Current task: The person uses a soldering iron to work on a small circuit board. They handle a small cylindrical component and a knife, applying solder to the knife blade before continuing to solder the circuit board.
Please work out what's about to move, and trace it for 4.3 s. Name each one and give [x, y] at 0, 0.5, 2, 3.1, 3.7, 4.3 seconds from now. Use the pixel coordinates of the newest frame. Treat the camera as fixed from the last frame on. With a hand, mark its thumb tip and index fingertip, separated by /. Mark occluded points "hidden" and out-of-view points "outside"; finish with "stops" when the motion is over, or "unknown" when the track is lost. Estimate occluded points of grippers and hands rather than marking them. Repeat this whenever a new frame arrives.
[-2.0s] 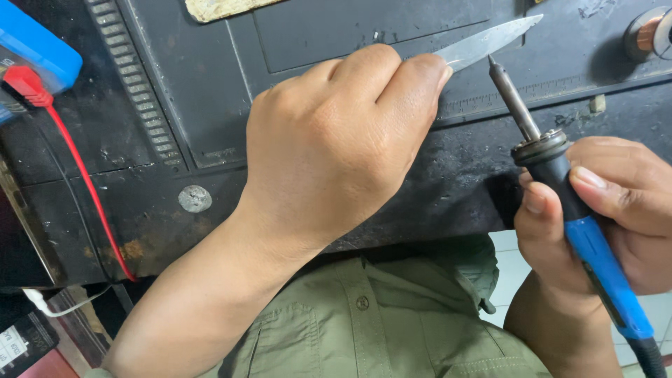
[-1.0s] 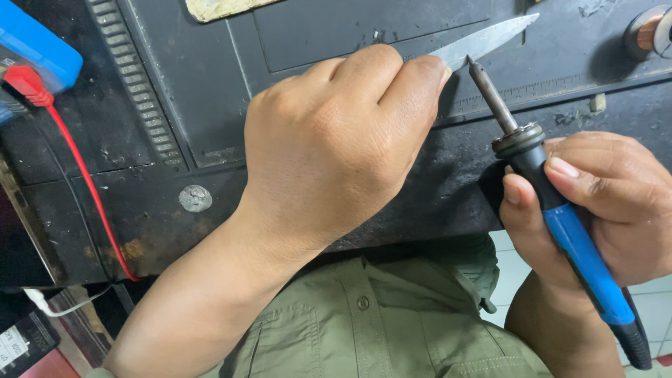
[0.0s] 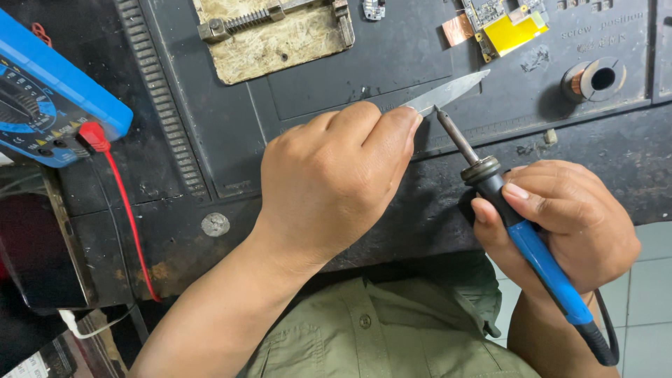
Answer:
left hand: [402, 111]/[387, 144] [403, 111]/[387, 142] [377, 118]/[381, 154] [379, 117]/[379, 155] [357, 121]/[369, 164] [372, 119]/[370, 162]
right hand: [476, 198]/[513, 190] [480, 197]/[517, 194] [483, 203]/[517, 198] [485, 207]/[532, 216] [472, 207]/[524, 225] [477, 202]/[509, 193]

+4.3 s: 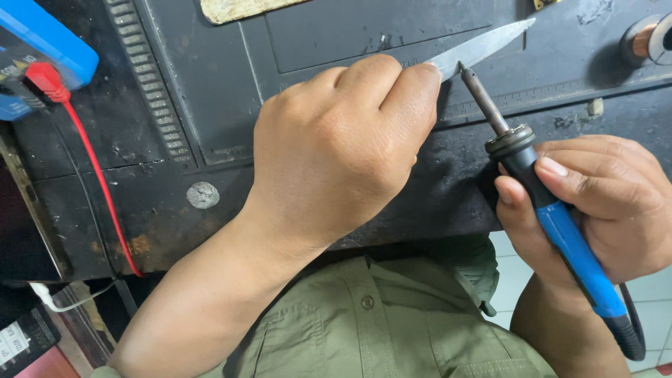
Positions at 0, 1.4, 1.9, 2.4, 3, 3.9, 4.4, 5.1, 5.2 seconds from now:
blue and black soldering iron: [542, 197] [546, 194] outside outside outside outside outside outside outside
short piece of thin wire: hidden hidden hidden [606, 324] [556, 278] [438, 171] hidden hidden hidden
left hand: [393, 71]/[388, 125] [391, 75]/[386, 123] [490, 131]/[498, 119] outside/[588, 374] unknown
right hand: [504, 179]/[545, 169] [508, 176]/[555, 189] outside [621, 300]/outside outside [479, 361]/outside [613, 336]/outside outside [563, 375]/outside

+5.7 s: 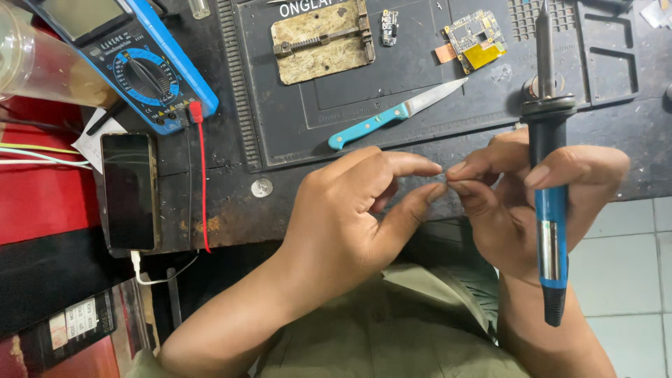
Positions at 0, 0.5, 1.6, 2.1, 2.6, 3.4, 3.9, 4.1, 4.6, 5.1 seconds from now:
blue and black soldering iron: [549, 170] [550, 112] [490, 179] stops
short piece of thin wire: [444, 178] hidden [420, 98] hidden hidden hidden hidden hidden hidden hidden
left hand: [435, 190]/[436, 171] [413, 131]/[408, 130] [388, 112]/[392, 131] [392, 105]/[394, 130] [393, 108]/[393, 130] [391, 109]/[395, 131] stops
right hand: [468, 186]/[546, 180] [476, 126]/[545, 116] [471, 175]/[488, 161] [470, 175]/[488, 163] [471, 173]/[489, 161] [473, 173]/[492, 162] [475, 173]/[494, 161] [475, 173]/[494, 161] [478, 177]/[498, 160] [474, 176]/[492, 161]

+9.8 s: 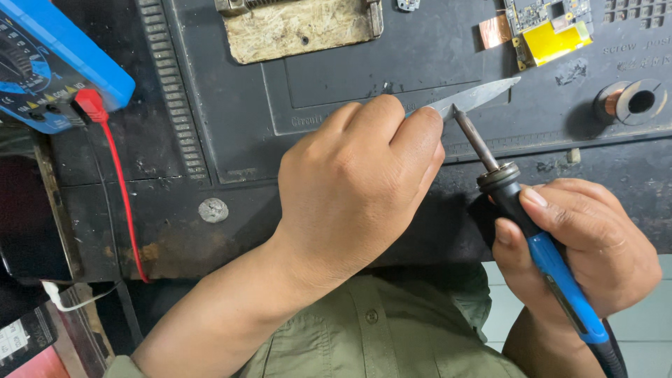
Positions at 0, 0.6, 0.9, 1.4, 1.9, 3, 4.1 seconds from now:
blue and black soldering iron: [530, 228] [530, 227] [530, 227] [530, 229] [529, 227] [581, 238] outside
left hand: [395, 125]/[398, 165] [394, 119]/[397, 166] [403, 114]/[401, 163] [401, 115]/[401, 166] [403, 119]/[401, 163] [438, 148]/[429, 170] outside
right hand: [502, 218]/[532, 201] [504, 218]/[531, 201] [504, 218]/[529, 199] [503, 221]/[529, 202] [502, 219]/[531, 201] [554, 250]/[592, 216] outside

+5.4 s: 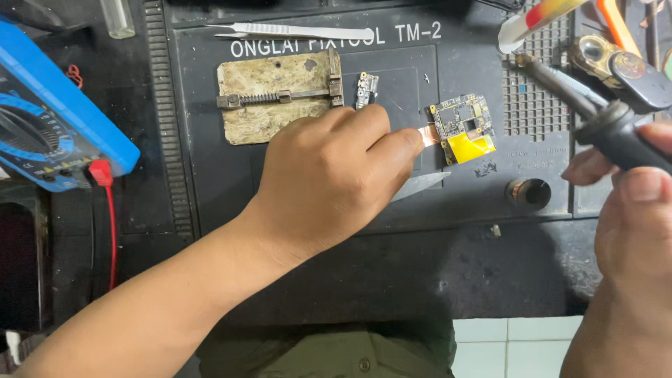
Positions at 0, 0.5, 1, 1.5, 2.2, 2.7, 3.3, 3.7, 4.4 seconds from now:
blue and black soldering iron: [646, 155] [625, 155] [602, 113] [568, 118] [567, 118] [566, 118] [568, 114] [571, 112] [580, 110]
left hand: [399, 127]/[392, 157] [385, 127]/[371, 162] [407, 123]/[379, 165] [434, 129]/[386, 167] [437, 130]/[387, 166] [438, 132]/[392, 165] [441, 133]/[406, 154] [441, 131]/[389, 167] [443, 135]/[389, 169]
right hand: [642, 181]/[643, 130] [629, 145]/[620, 124] [625, 83]/[599, 105] [602, 81]/[562, 106] [594, 86]/[558, 108] [595, 90]/[558, 110] [592, 97]/[559, 102] [591, 103]/[562, 117] [602, 123]/[580, 140]

